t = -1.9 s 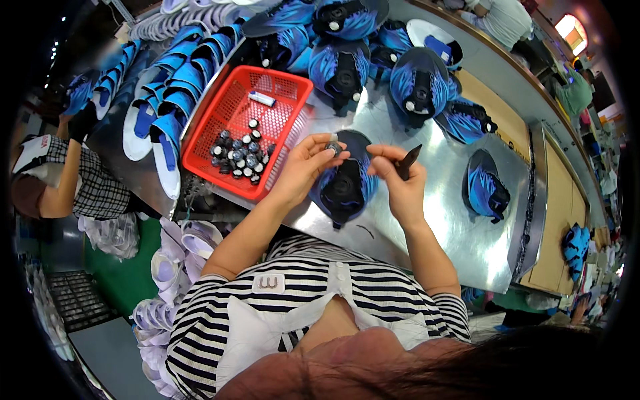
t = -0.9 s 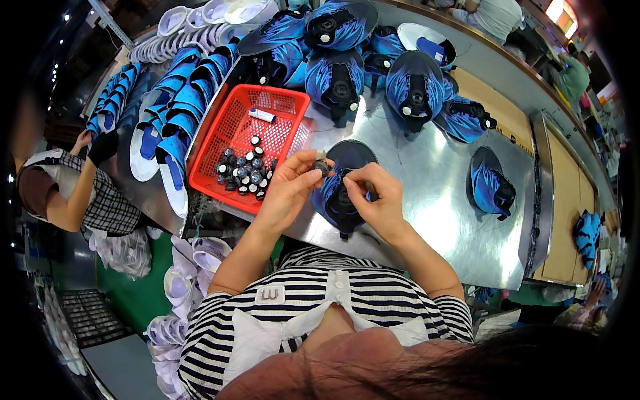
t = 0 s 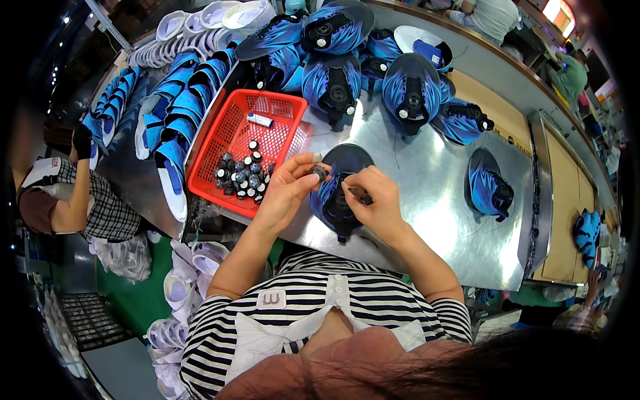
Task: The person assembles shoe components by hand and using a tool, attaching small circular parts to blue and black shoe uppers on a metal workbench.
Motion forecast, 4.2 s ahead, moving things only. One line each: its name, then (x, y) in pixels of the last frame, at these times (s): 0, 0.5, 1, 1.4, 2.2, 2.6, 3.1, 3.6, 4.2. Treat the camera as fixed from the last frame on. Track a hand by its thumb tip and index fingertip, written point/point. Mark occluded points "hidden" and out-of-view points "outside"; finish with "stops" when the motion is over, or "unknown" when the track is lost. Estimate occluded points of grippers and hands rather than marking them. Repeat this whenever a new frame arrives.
small round dial: (318, 173) (330, 187) (341, 169) (359, 163) (335, 181) (352, 184) (335, 177) hidden hidden
dark pliers: (360, 194) (350, 193) (372, 169) (386, 168) (366, 175) (374, 170) hidden hidden hidden
left hand: (315, 178)/(317, 157) (324, 197)/(319, 155) (325, 177)/(332, 167) (336, 186)/(336, 191) (334, 191)/(339, 185) (349, 193)/(353, 184) (323, 160)/(337, 162) (354, 165)/(353, 171) (347, 181)/(350, 182)
right hand: (349, 195)/(349, 184) (340, 194)/(340, 180) (348, 173)/(349, 168) (367, 168)/(362, 163) (347, 185)/(344, 173) (354, 175)/(354, 178) (399, 155)/(395, 165) (409, 154)/(408, 156) (361, 177)/(366, 181)

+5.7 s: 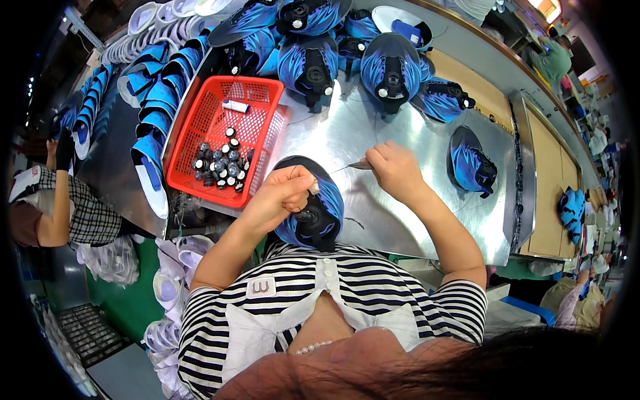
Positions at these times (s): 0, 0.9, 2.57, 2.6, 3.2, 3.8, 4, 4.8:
blue and black shoe upper: (310, 205) (311, 177) (311, 177) (311, 177) (341, 91) (363, 42) stops
blue and black shoe upper: (472, 163) (472, 163) (472, 163) (472, 163) (481, 174) (351, 172) (311, 164) (318, 158)
dark pliers: (364, 164) hidden (357, 173) (358, 172) (460, 135) (367, 172) (327, 157) (387, 147)
left hand: (308, 176)/(311, 189) (333, 162)/(333, 165) (335, 175)/(332, 179) (336, 175)/(333, 180) (343, 113)/(343, 108) (274, 62)/(273, 47) (229, 143)/(228, 132) (317, 149)/(325, 139)
right hand: (373, 163)/(374, 162) (383, 129)/(379, 133) (354, 184)/(348, 160) (354, 183)/(350, 160) (460, 145)/(459, 136) (366, 178)/(374, 176) (326, 163)/(327, 153) (358, 149)/(350, 142)

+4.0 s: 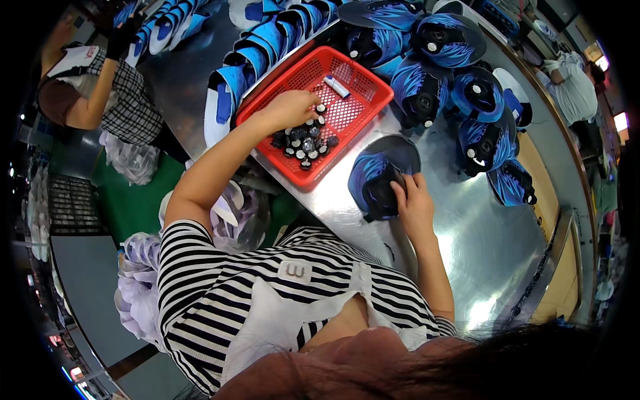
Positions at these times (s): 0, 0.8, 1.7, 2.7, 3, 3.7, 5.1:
small round dial: hidden (404, 178) (386, 168) (385, 187) (386, 184) (393, 199) (398, 190)
dark pliers: (399, 179) (460, 203) (422, 205) (420, 190) (422, 192) (424, 204) (432, 203)
left hand: (314, 115)/(317, 104) (401, 171)/(410, 165) (385, 174)/(393, 158) (380, 195)/(392, 165) (382, 192)/(393, 161) (387, 205)/(401, 179) (390, 193)/(397, 183)
right hand: (396, 184)/(401, 175) (436, 191)/(433, 182) (405, 198)/(411, 193) (400, 197)/(396, 201) (403, 197)/(398, 200) (397, 209)/(402, 188) (410, 198)/(408, 197)

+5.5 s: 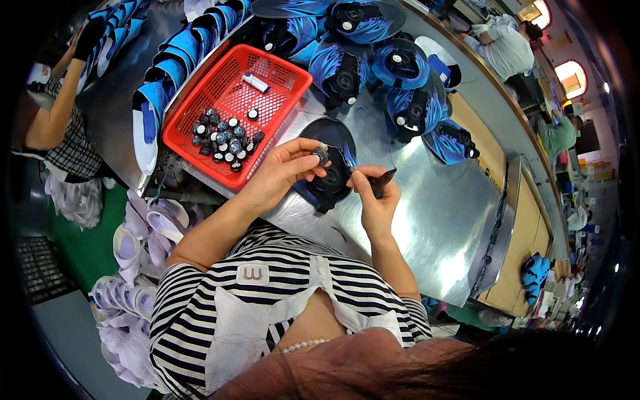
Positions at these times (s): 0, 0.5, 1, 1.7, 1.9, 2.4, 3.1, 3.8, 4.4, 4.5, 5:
small round dial: (320, 156) (317, 156) (313, 153) (324, 175) (340, 161) (361, 155) (371, 156) (346, 176) (362, 167) (364, 165) (349, 176)
dark pliers: (382, 181) (365, 191) (363, 194) (345, 178) (363, 173) (389, 161) (395, 160) (374, 160) (403, 162) (400, 159) (383, 181)
left hand: (312, 158)/(320, 146) (309, 158)/(319, 148) (305, 156)/(314, 147) (316, 178)/(321, 152) (299, 169)/(308, 143) (344, 162)/(343, 167) (341, 169)/(335, 174) (338, 170)/(346, 162) (334, 145)/(337, 142) (353, 167)/(355, 156) (337, 171)/(341, 170)
right hand: (355, 175)/(354, 173) (342, 179)/(345, 177) (343, 178)/(346, 178) (330, 182)/(334, 180) (345, 161)/(350, 157) (370, 158)/(366, 156) (379, 159)/(372, 157) (348, 163)/(346, 167) (395, 151)/(382, 159) (390, 151)/(379, 155) (356, 174)/(355, 171)

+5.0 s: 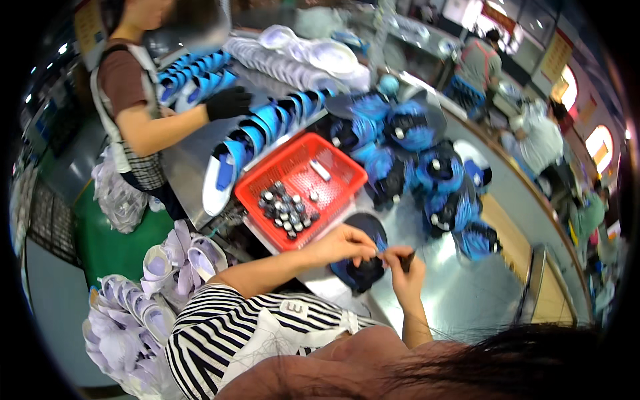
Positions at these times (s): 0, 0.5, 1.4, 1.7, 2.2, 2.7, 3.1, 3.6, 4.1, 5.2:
blue and black shoe upper: (360, 255) (360, 255) (348, 263) (360, 254) (360, 254) (360, 254) (360, 254) (360, 254) (365, 273) (355, 235)
small round dial: (380, 256) hidden hidden hidden hidden (367, 257) hidden hidden hidden hidden
dark pliers: (407, 262) (377, 271) (397, 257) (409, 248) (429, 249) (395, 264) (393, 266) (383, 270) (396, 269) (307, 185)
white and blue lighter: (320, 170) (320, 170) (320, 170) (320, 170) (320, 170) (320, 170) (320, 170) (320, 170) (320, 170) (311, 148)
left hand: (371, 251)/(375, 251) (366, 253)/(363, 254) (355, 242)/(354, 251) (359, 228)/(364, 235) (363, 252)/(364, 254) (360, 257)/(365, 259) (365, 254)/(368, 258) (368, 263)/(362, 265) (360, 254)/(359, 263) (261, 221)/(255, 217)
right hand: (386, 255)/(386, 252) (376, 276)/(377, 261) (400, 257)/(402, 253) (385, 252)/(384, 243) (409, 244)/(408, 238) (376, 264)/(376, 264) (377, 265)/(379, 261) (378, 280)/(381, 257) (402, 268)/(405, 262) (314, 173)/(315, 169)

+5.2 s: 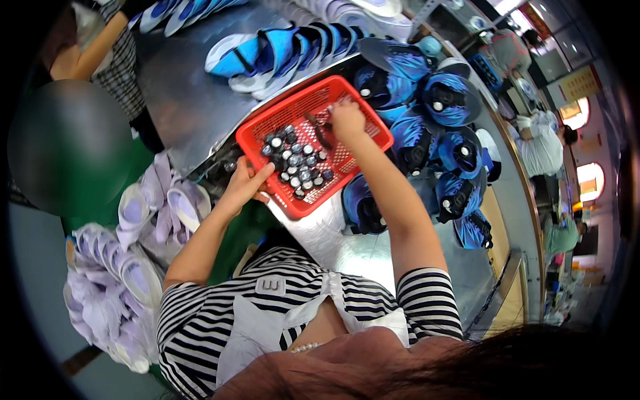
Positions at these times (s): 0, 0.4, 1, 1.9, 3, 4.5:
blue and black shoe upper: (460, 152) (460, 152) (460, 152) (460, 152) (504, 215) (502, 242)
blue and black shoe upper: (364, 205) (364, 205) (364, 205) (364, 205) (364, 205) (362, 222)
red plastic basket: (313, 146) (308, 141) (444, 272) (471, 298) (467, 307) (467, 307)
white and blue lighter: (344, 93) (344, 83) (518, 294) hidden (412, 238) (386, 200)
pile of blue and black shoe uppers: (435, 130) (435, 130) (435, 130) (435, 130) (469, 193) (474, 216)
left hand: (268, 168)/(259, 159) (254, 170)/(260, 153) (421, 280)/(422, 271) (411, 207)/(413, 202) (444, 181)/(443, 140) (337, 259)/(331, 262)
right hand: (332, 116)/(334, 111) (339, 95)/(343, 84) (507, 295)/(515, 283) (454, 332)/(462, 329) (404, 243)/(415, 229) (383, 200)/(385, 192)

